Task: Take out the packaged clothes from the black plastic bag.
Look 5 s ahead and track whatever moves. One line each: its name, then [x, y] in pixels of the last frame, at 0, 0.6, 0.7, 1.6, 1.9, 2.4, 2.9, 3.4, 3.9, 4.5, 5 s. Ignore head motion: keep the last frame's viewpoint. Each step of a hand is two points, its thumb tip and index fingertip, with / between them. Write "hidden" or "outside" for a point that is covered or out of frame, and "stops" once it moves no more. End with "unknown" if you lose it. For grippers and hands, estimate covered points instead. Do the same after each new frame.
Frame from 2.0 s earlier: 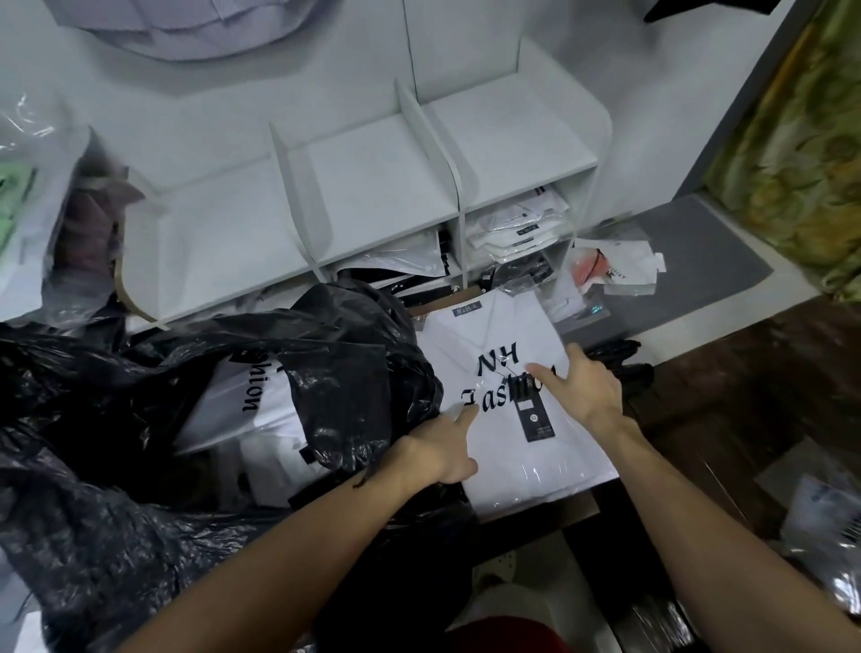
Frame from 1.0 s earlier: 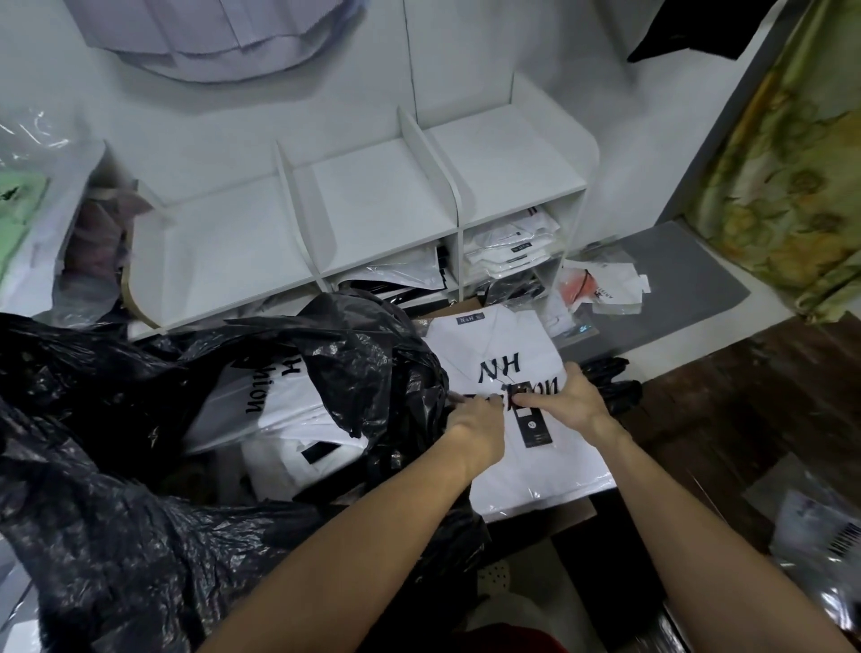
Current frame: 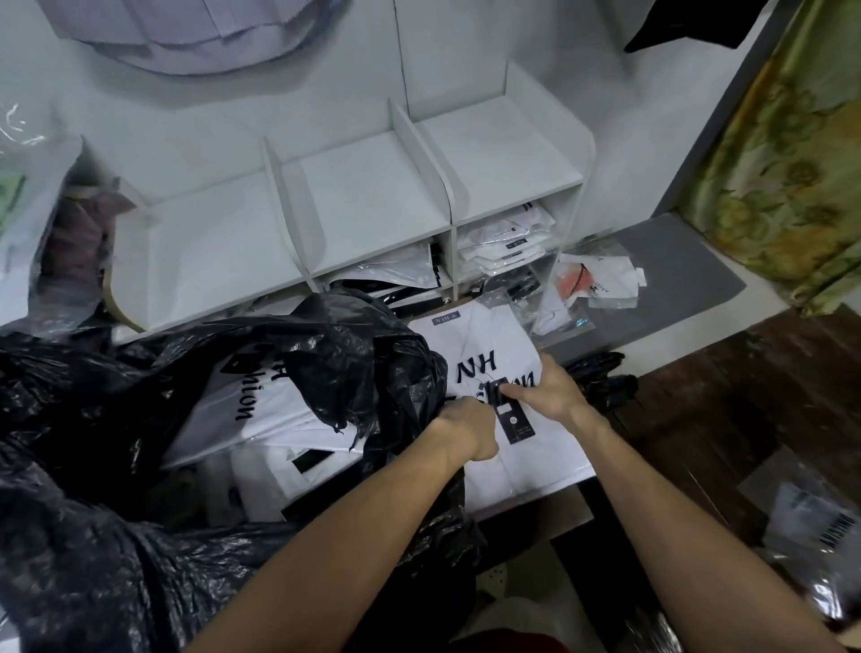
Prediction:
black plastic bag: [229, 491] [219, 483] [220, 490] [279, 510] [276, 504] [245, 510] [244, 499] stops
packaged white NH Fashion shirt: [495, 404] [480, 414] stops
packaged white NH Fashion shirt: [249, 404] [249, 404] [249, 404] [259, 394] [255, 396] [210, 385] [116, 397] [96, 346] [120, 223] [498, 316] [535, 363]
left hand: [488, 436]/[479, 424] [451, 420]/[450, 381] [442, 421]/[452, 401] [320, 411]/[305, 364] [285, 405]/[302, 357] [210, 389]/[216, 387] [169, 317]/[155, 336] [57, 207]/[99, 217] [93, 188]/[97, 180] [451, 307]/[404, 258] [511, 364]/[499, 367]
right hand: [495, 391]/[521, 365] [441, 371]/[445, 341] [419, 371]/[420, 339] [317, 351]/[306, 346] [301, 333]/[312, 337] [262, 314]/[276, 332] [101, 413]/[189, 282] [133, 217]/[165, 169] [262, 169]/[330, 107] [534, 268]/[565, 260] [554, 316]/[572, 298]

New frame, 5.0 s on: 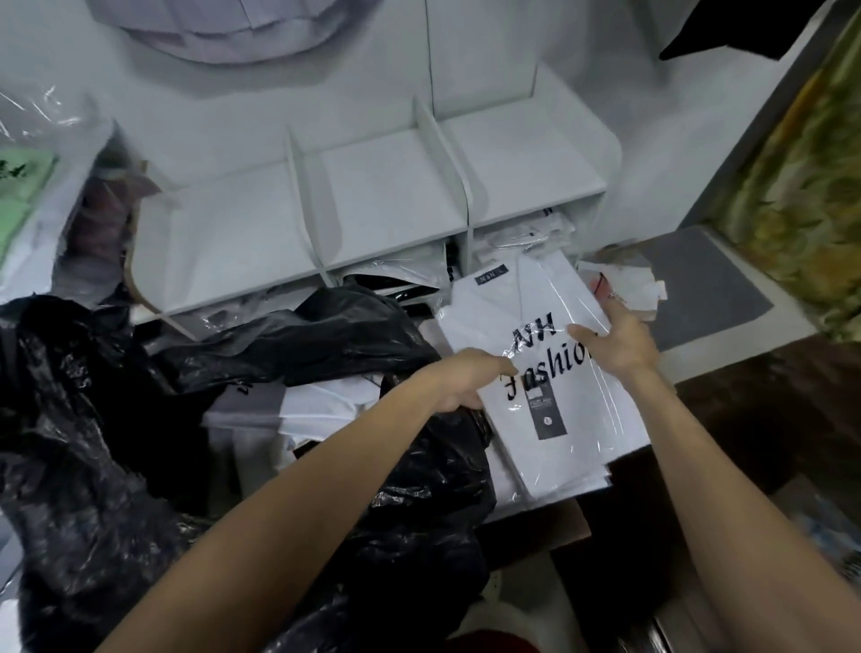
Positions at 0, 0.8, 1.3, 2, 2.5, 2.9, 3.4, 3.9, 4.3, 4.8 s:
black plastic bag: [249, 478] [238, 496] [261, 506] [245, 497] [164, 532] stops
packaged white NH Fashion shirt: [541, 373] [498, 405] [475, 423] stops
packaged white NH Fashion shirt with slanted tag: [282, 404] [282, 404] [266, 394] [275, 389] [251, 351] [151, 285] [168, 283] [293, 202] [408, 250] [530, 383]
left hand: [516, 372]/[505, 374] [377, 377]/[390, 367] [298, 429]/[319, 400] [333, 388]/[356, 373] [211, 325]/[211, 322] outside [70, 95]/[79, 138] [250, 230]/[252, 215] [353, 237]/[325, 219] [476, 399]/[477, 369]
right hand: [564, 327]/[585, 309] [475, 352]/[508, 316] [306, 405]/[310, 354] [357, 399]/[350, 353] [321, 395]/[322, 353] [285, 318]/[297, 272] [172, 314]/[212, 192] [359, 146]/[380, 114] [458, 233]/[503, 181] [572, 351]/[579, 333]

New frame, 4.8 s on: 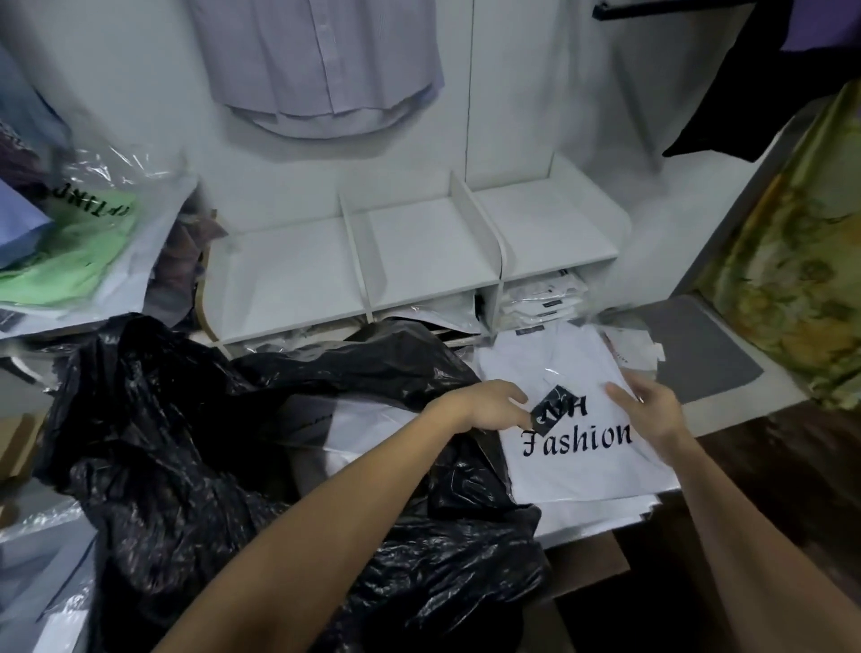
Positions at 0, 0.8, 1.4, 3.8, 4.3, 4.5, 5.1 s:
packaged white NH Fashion shirt with slanted tag: [572, 413] [530, 440] stops
bunch of packaged white Aristino undershirts: hidden [369, 469] [342, 499] [261, 444] [298, 348] [339, 232] [246, 126]
left hand: [527, 424]/[522, 400] [384, 489]/[387, 475] [339, 533]/[336, 465] [299, 372]/[277, 292] [262, 353]/[287, 320] [251, 369]/[271, 286] [116, 137]/[2, 72]
right hand: [606, 388]/[609, 373] [512, 388]/[514, 370] [359, 521]/[338, 466] [301, 424]/[274, 335] [329, 345]/[342, 274] [360, 265]/[356, 221] [332, 205]/[353, 127]

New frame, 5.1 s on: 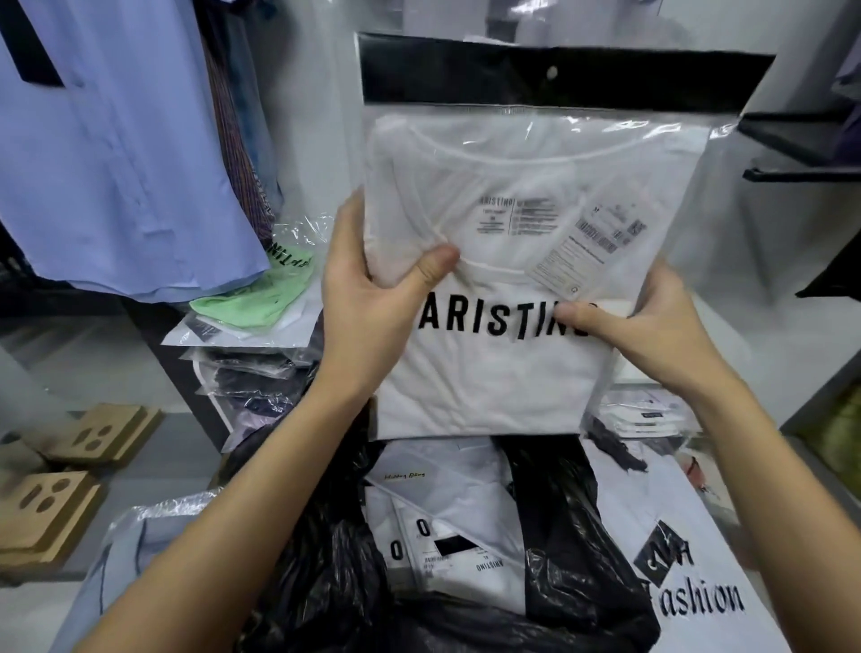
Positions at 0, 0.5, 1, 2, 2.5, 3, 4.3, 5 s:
black plastic bag: [430, 552] [430, 552] [430, 552] [430, 552] [428, 582] [375, 600] [386, 599] [386, 599]
bunch of packaged white Aristino undershirts: [518, 249] [516, 387] [516, 496] [563, 542] [545, 530] [504, 529] [534, 554] [534, 554]
left hand: [448, 249]/[383, 200] [476, 361]/[469, 318] [463, 456]/[420, 407] [494, 530]/[475, 506] [376, 416]/[384, 407] [323, 517]/[322, 458] [429, 526]/[439, 499] [399, 511]/[406, 495]
right hand: [560, 310]/[577, 255] [586, 332]/[587, 355] [554, 486]/[552, 450] [571, 533]/[594, 512] [458, 565]/[456, 484] [428, 598]/[431, 499] [437, 574]/[447, 535] [448, 569]/[459, 570]

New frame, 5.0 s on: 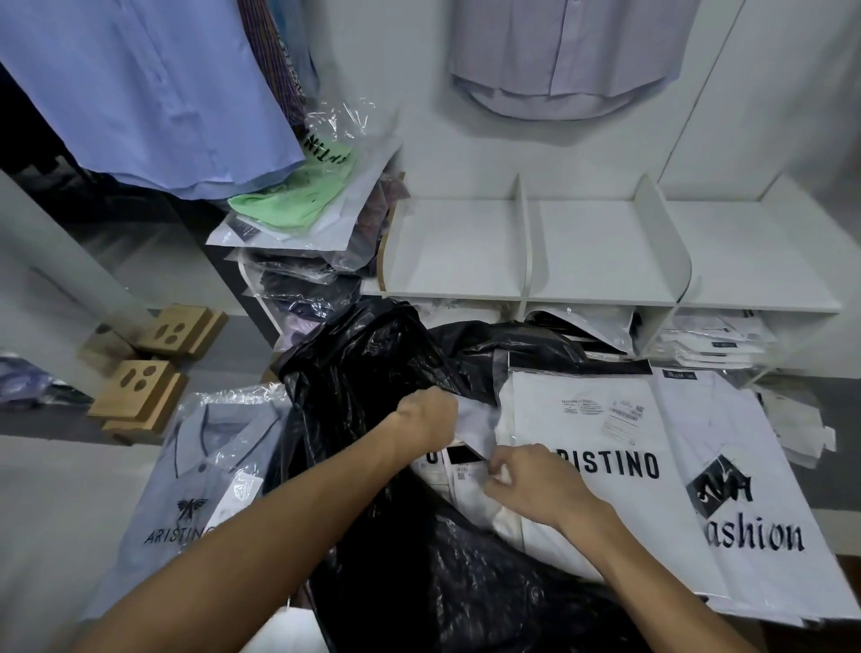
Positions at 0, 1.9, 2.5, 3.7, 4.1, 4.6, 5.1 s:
black plastic bag: [424, 491] [431, 490] [435, 493] [435, 493] [435, 493] [440, 503] [424, 504]
packaged white Aristino undershirt: hidden [398, 444] [474, 402] [572, 308] [636, 382] [615, 473] [592, 474]
left hand: [434, 418]/[442, 404] [391, 399]/[390, 389] [423, 364]/[452, 370] [585, 391]/[596, 301] [555, 350]/[546, 300] [444, 378]/[440, 332] [406, 412]/[391, 363]
right hand: [480, 475]/[491, 477] [432, 488]/[434, 484] [552, 389]/[518, 369] [583, 298]/[575, 274] [699, 350]/[687, 321] [650, 445]/[689, 414] [432, 475]/[444, 422]

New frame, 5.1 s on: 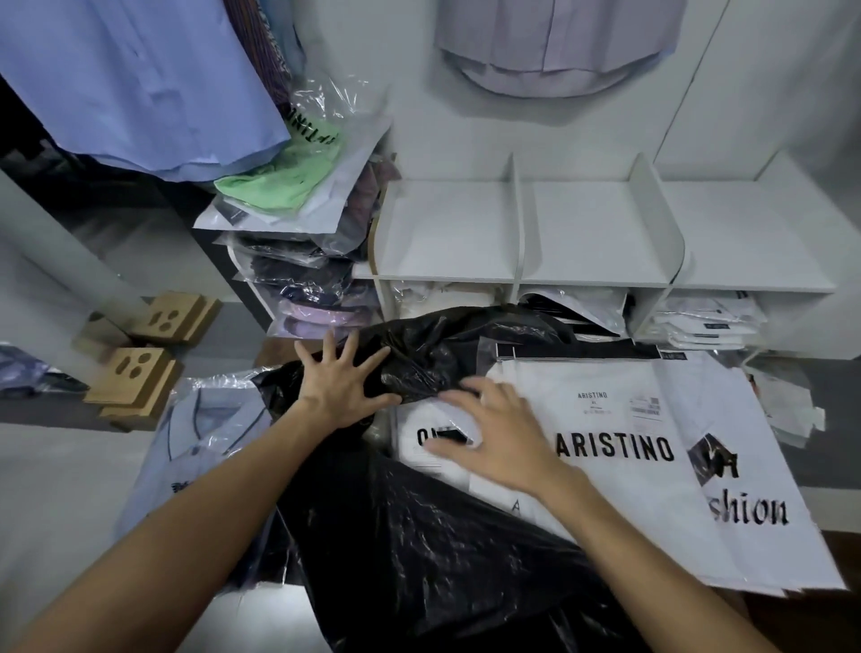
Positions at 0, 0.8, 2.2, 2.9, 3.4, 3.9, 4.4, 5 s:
bunch of packaged white Aristino undershirts: [504, 491] [504, 491] [504, 491] [504, 491] [545, 472] [538, 434] [661, 461] [649, 492]
packaged white Aristino undershirt: [605, 451] [605, 451] [605, 451] [605, 451] [556, 457] [538, 423] [663, 454] [652, 486]
left hand: [397, 394]/[382, 346] [389, 338]/[405, 320] [423, 366]/[439, 364] [464, 415]/[442, 442] [514, 414]/[476, 420] [504, 424]/[496, 383] [623, 454]/[594, 422] [488, 442]/[528, 423]
right hand: [421, 455]/[435, 404] [357, 538]/[361, 519] [470, 358]/[479, 363] [498, 382]/[518, 355] [579, 422]/[593, 440] [632, 386]/[622, 396] [689, 464]/[673, 447] [615, 481]/[653, 414]

